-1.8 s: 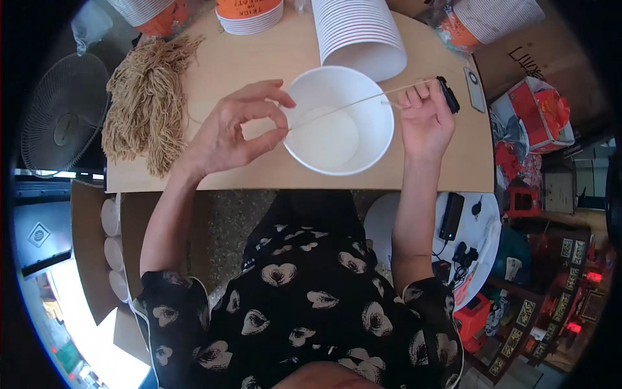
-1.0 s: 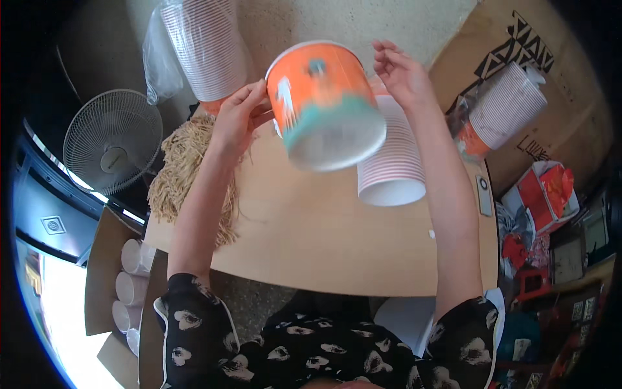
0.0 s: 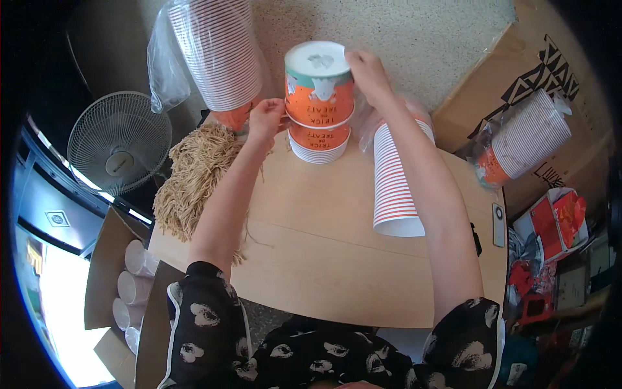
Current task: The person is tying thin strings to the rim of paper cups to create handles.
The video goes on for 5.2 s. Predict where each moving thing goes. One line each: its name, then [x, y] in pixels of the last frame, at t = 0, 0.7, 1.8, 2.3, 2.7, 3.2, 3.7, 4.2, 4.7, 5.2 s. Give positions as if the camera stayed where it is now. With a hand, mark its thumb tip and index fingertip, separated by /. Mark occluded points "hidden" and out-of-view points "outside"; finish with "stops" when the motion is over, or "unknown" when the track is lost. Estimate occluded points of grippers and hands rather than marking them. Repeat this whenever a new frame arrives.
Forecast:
orange Halloween paper cup: [319, 85] [304, 111] [310, 133] stops
orange Halloween paper cup: [400, 226] [400, 226] [403, 216] [374, 281] [346, 257] [353, 254] [351, 281] [351, 281] [351, 281] [341, 279]
thin tan string: hidden hidden hidden hidden [264, 244] [279, 264] [336, 334] [354, 328] [341, 332] [359, 317]
left hand: [284, 102]/[285, 103] [278, 134]/[281, 126] [377, 220]/[372, 217] [324, 300]/[322, 291] [260, 248]/[260, 241] [275, 267]/[272, 264] [337, 340]/[346, 324] [348, 330]/[343, 307] [328, 323]/[321, 304] [343, 311]/[347, 309]
right hand: [354, 49]/[349, 62] [324, 90]/[330, 104] [431, 224]/[434, 229] [414, 285]/[416, 288] [385, 270]/[389, 280] [395, 264]/[397, 275] [375, 324]/[365, 311] [365, 333]/[351, 328] [352, 340]/[350, 337] [360, 323]/[361, 320]

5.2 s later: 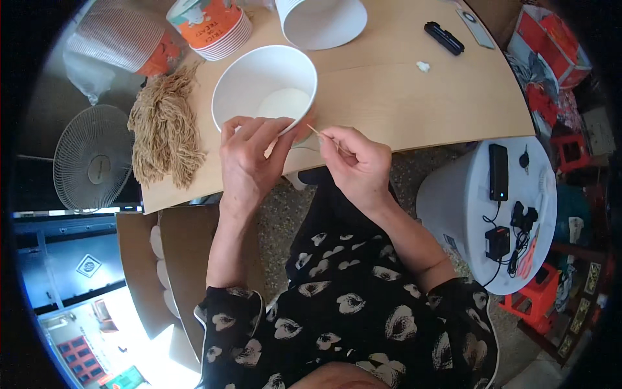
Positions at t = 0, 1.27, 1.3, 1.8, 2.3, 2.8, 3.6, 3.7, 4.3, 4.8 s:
orange Halloween paper cup: [265, 95] [262, 94] [261, 94] [253, 99] [236, 102] [236, 108] stops
thin tan string: [317, 133] [315, 118] [314, 118] [307, 100] [327, 89] [325, 85] [346, 91] [345, 92] [334, 89] [337, 82]
left hand: [292, 133]/[291, 125] [298, 119]/[298, 115] [298, 118]/[297, 116] [300, 98]/[304, 87] [310, 114]/[325, 73] [338, 100]/[342, 77] [328, 89]/[335, 93] [330, 90]/[336, 94] [318, 78]/[330, 97] [318, 99]/[331, 94]
right hand: [325, 141]/[323, 137] [316, 125]/[315, 122] [316, 125]/[315, 122] [311, 110]/[309, 102] [345, 79]/[337, 78] [331, 81]/[328, 77] [358, 68]/[349, 89] [346, 72]/[344, 93] [354, 82]/[354, 80] [348, 74]/[345, 72]

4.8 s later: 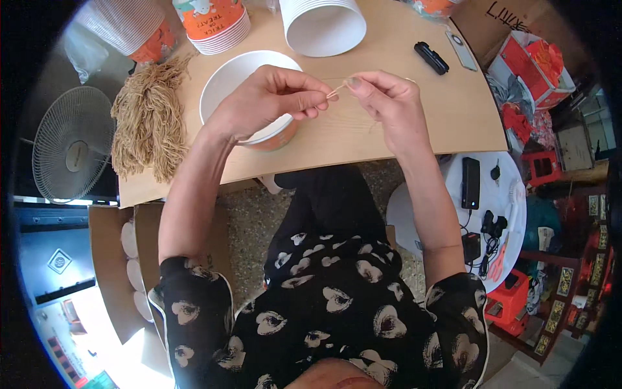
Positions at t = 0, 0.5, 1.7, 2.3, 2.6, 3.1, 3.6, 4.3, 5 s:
thin tan string: [339, 89] [327, 91] [332, 84] [324, 107] [329, 100] [325, 107] [328, 98] [328, 109] [326, 111]
left hand: [320, 104]/[331, 100] [321, 93]/[325, 77] [314, 102]/[317, 101] [316, 102]/[321, 105] [320, 103]/[325, 100] [319, 96]/[322, 98] [323, 99]/[325, 99] [320, 107]/[320, 107] [315, 116]/[318, 112]
right hand: [352, 84]/[347, 82] [335, 86]/[330, 87] [353, 71]/[340, 59] [327, 118]/[331, 101] [332, 110]/[336, 104] [328, 107]/[335, 105] [337, 103]/[333, 111] [333, 109]/[330, 111] [334, 108]/[330, 115]

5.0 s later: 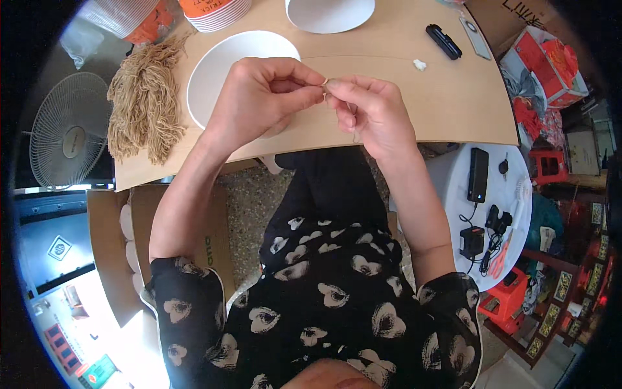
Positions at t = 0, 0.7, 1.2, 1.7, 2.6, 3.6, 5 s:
thin tan string: [326, 88] [319, 85] [313, 92] [316, 93] [326, 90] [342, 96] [290, 113]
left hand: [313, 94]/[317, 89] [309, 86]/[314, 85] [304, 84]/[310, 81] [309, 93]/[311, 86] [309, 93]/[312, 84] [309, 106]/[304, 101] [266, 26]/[277, 9]
right hand: [335, 85]/[330, 93] [326, 88]/[326, 82] [322, 94]/[323, 90] [324, 91]/[322, 86] [341, 79]/[335, 86] [378, 96]/[378, 90] [330, 136]/[323, 139]

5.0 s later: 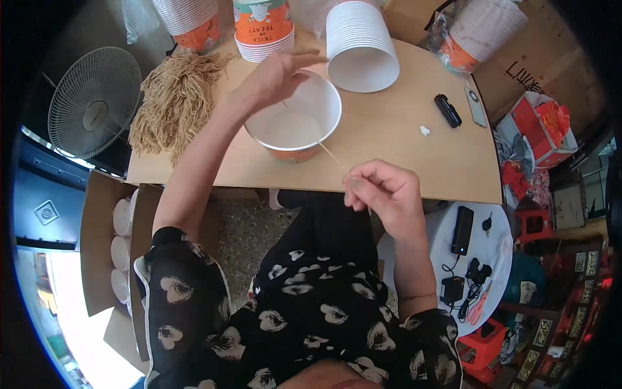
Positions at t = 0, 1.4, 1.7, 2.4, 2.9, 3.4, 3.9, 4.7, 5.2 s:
orange Halloween paper cup: [293, 115] [296, 117] [291, 119] [310, 125] [311, 125] [314, 124] [316, 121] [324, 112] [337, 113]
thin tan string: [331, 156] [294, 153] [271, 135] [297, 113] [301, 109] [307, 116] [307, 116] [318, 105] [306, 117]
left hand: [320, 77]/[332, 66] [285, 196]/[287, 189] [242, 164]/[246, 154] [263, 139]/[263, 134] [271, 133]/[271, 124] [303, 148]/[303, 142] [308, 149]/[305, 145] [310, 143]/[308, 139] [303, 144]/[301, 138]
right hand: [359, 179]/[351, 181] [345, 182]/[344, 180] [329, 143]/[327, 131] [325, 145]/[326, 140] [328, 145]/[328, 136] [332, 147]/[328, 136] [332, 147]/[328, 134] [331, 129]/[324, 123] [323, 134]/[322, 133]

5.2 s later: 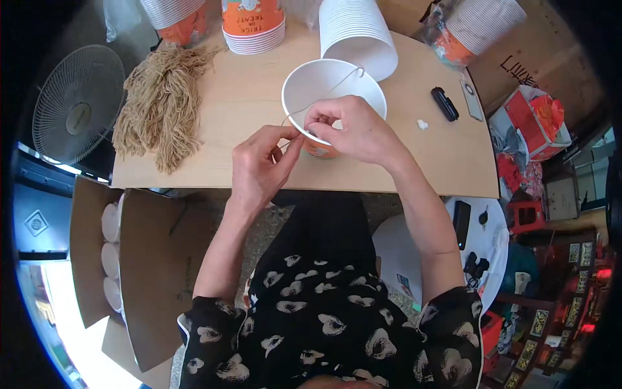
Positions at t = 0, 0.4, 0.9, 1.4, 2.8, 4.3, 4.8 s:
orange Halloween paper cup: [332, 106] [347, 100] [341, 105] [327, 104] stops
thin tan string: [297, 112] [308, 102] [331, 105] [348, 105] [342, 112] [338, 107] [337, 101]
left hand: [295, 141]/[293, 135] [291, 91]/[293, 80] [335, 86]/[349, 85] [345, 105]/[353, 95] [330, 107]/[332, 109] [323, 106]/[328, 115] [326, 115]/[330, 108]
right hand: [317, 129]/[315, 129] [328, 118]/[326, 116] [345, 119]/[346, 112] [360, 103]/[356, 106] [350, 115]/[348, 112] [356, 104]/[352, 99] [345, 95]/[338, 92]

